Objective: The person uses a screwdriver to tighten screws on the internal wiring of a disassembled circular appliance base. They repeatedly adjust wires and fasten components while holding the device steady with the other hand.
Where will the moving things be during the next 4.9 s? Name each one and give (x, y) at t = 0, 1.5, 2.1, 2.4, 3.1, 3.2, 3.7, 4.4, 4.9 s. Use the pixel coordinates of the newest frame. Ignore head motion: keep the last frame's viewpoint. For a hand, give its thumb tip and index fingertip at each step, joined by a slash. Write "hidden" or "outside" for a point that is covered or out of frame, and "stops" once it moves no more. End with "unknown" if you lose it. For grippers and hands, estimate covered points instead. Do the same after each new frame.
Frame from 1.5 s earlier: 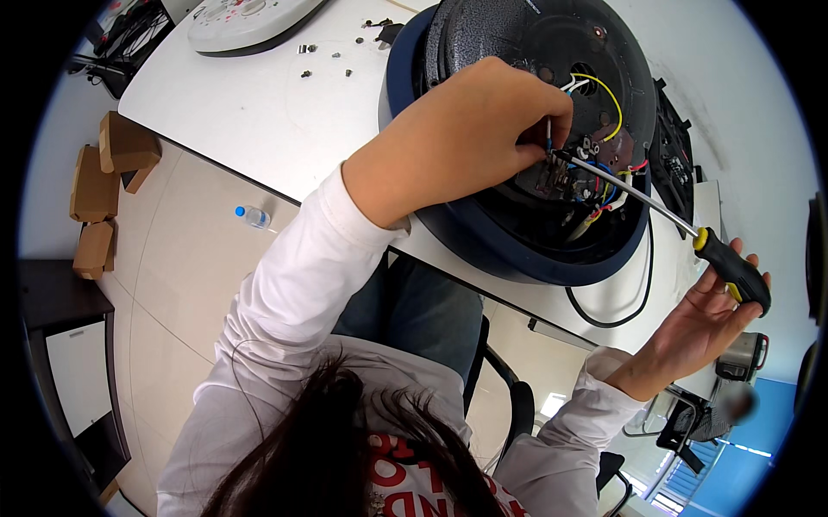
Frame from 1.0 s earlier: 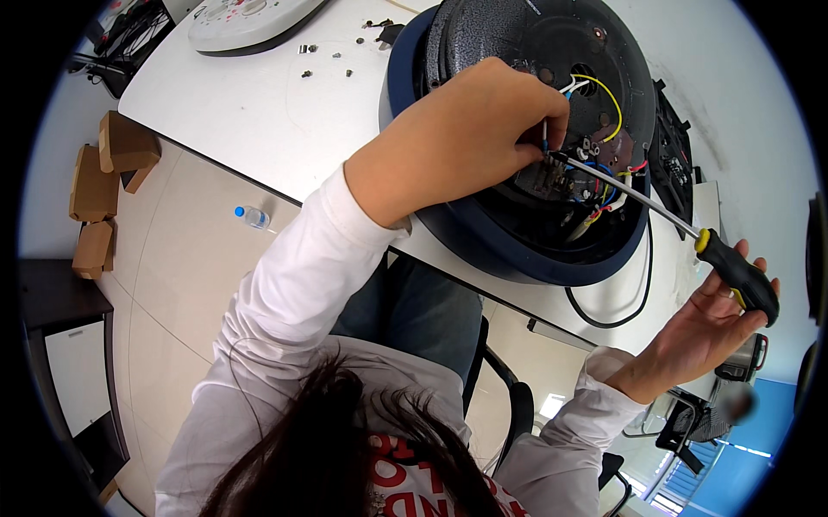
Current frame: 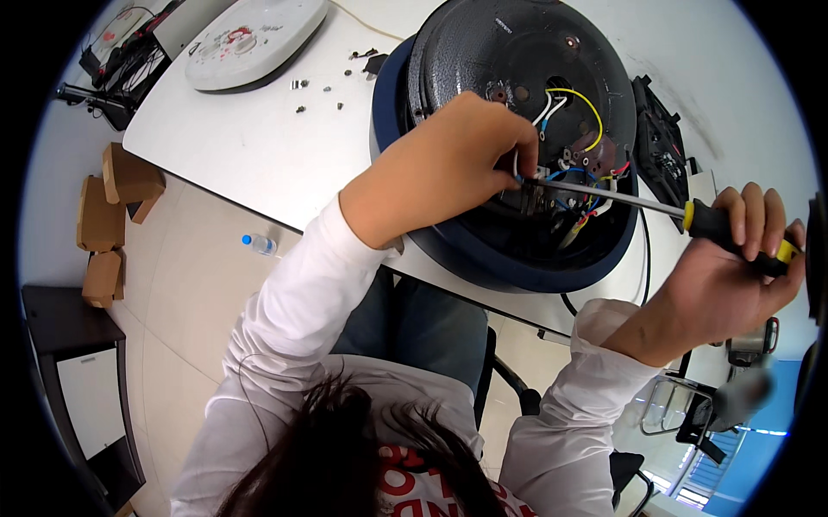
screwdriver with black and yellow handle: (687, 215) (640, 276) (632, 270) (639, 281) (634, 279) (638, 276) (638, 268) (630, 246) (665, 254)
left hand: (509, 176)/(520, 166) (508, 187)/(517, 175) (510, 190)/(520, 178) (515, 185)/(520, 170) stops
right hand: (805, 268)/(791, 242) (744, 448)/(728, 403) (710, 466)/(717, 401) (759, 425)/(709, 411) (732, 472)/(714, 419) (730, 465)/(715, 417) (704, 478)/(711, 408) (712, 400)/(724, 351) (769, 374)/(748, 361)

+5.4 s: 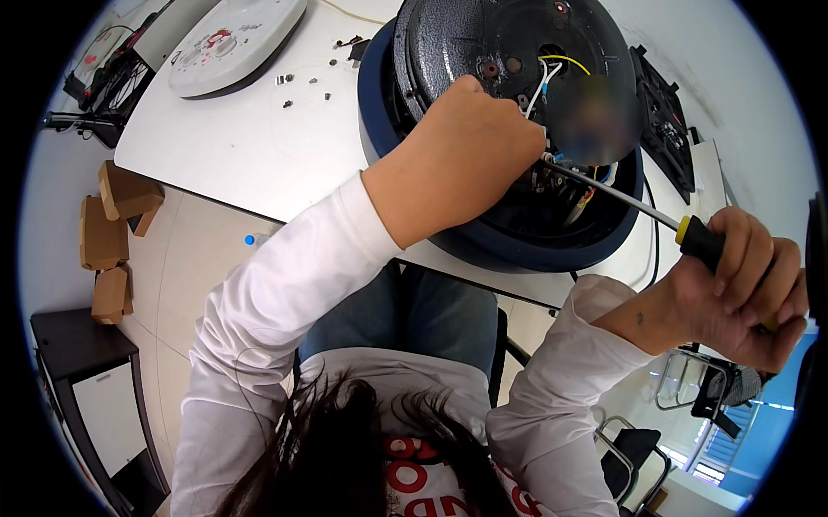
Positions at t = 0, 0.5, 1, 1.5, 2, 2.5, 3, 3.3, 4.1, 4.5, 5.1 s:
screwdriver with black and yellow handle: (683, 230) (685, 230) (680, 228) (684, 233) (683, 231) (704, 226) (710, 185) (695, 174) (691, 223) (717, 198) (671, 177)
metal thermostat switch with wires: (545, 172) (544, 172) (542, 170) (542, 170) (544, 169) (553, 171) (551, 165) (548, 160) (549, 150) stops
left hand: (520, 164)/(515, 151) (520, 164)/(516, 151) (516, 166)/(511, 150) (519, 166)/(519, 150) (521, 165)/(514, 152) (533, 165)/(525, 150) (527, 154)/(521, 141) (528, 163)/(518, 146) (444, 77)/(450, 24) (481, 72)/(457, 2) (467, 61)/outside
right hand: (788, 335)/(768, 326) (787, 321)/(770, 316) stops

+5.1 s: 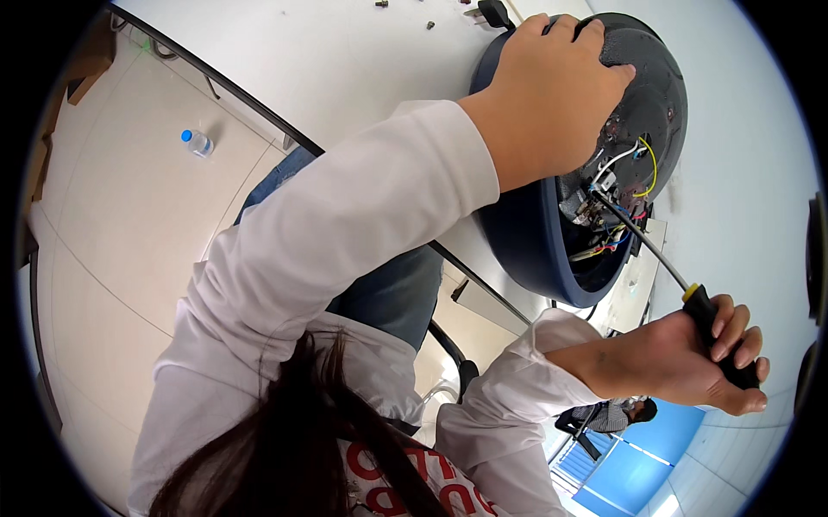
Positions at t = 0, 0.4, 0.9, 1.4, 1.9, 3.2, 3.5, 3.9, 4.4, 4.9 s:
screwdriver with black and yellow handle: (691, 292) (653, 310) (643, 306) (637, 286) (624, 265) (587, 292) (602, 294) (592, 291) stops
metal thermostat switch with wires: (590, 199) (590, 199) (590, 199) (590, 199) (600, 183) (608, 152) (608, 139) (601, 138) (601, 144) (594, 144)
left hand: (602, 107)/(628, 53) (600, 114)/(632, 60) (579, 112)/(635, 78) (589, 213)/(621, 179) (603, 243)/(646, 195) (613, 214)/(636, 184) (618, 198)/(651, 159) (611, 179)/(632, 149) (614, 183)/(632, 159) (619, 193)/(626, 174)
right hand: (762, 412)/(747, 361) (663, 505)/(706, 412) (624, 507)/(667, 430) (676, 340)/(672, 332) (650, 313)/(646, 307) (589, 353)/(563, 314) (597, 339)/(569, 319) (579, 331)/(561, 314) (575, 325)/(561, 313) (574, 323)/(560, 310)

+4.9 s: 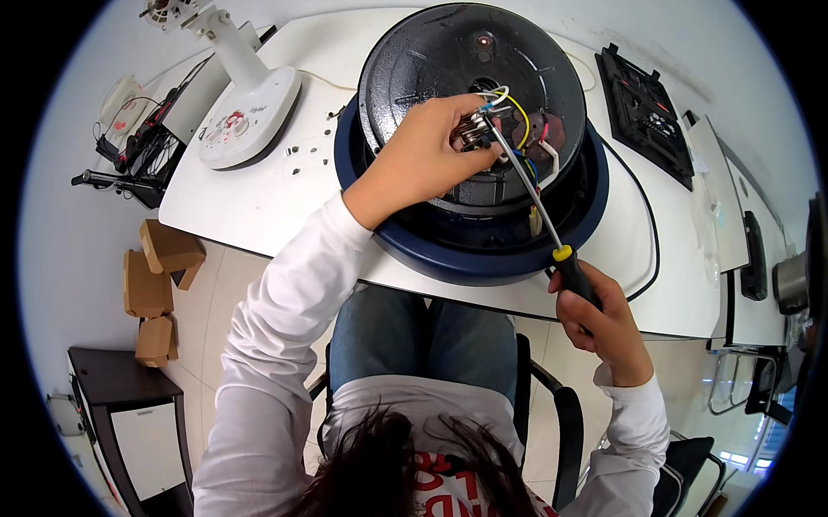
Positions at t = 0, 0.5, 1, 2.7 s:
screwdriver with black and yellow handle: (561, 252) (568, 256) (569, 255) (584, 240)
left hand: (497, 148)/(495, 126) (485, 146)/(485, 104) (482, 151)/(484, 111) (479, 151)/(470, 125)
right hand: (561, 295)/(554, 290) (561, 301)/(556, 294) (567, 296)/(578, 271) (581, 272)/(587, 240)

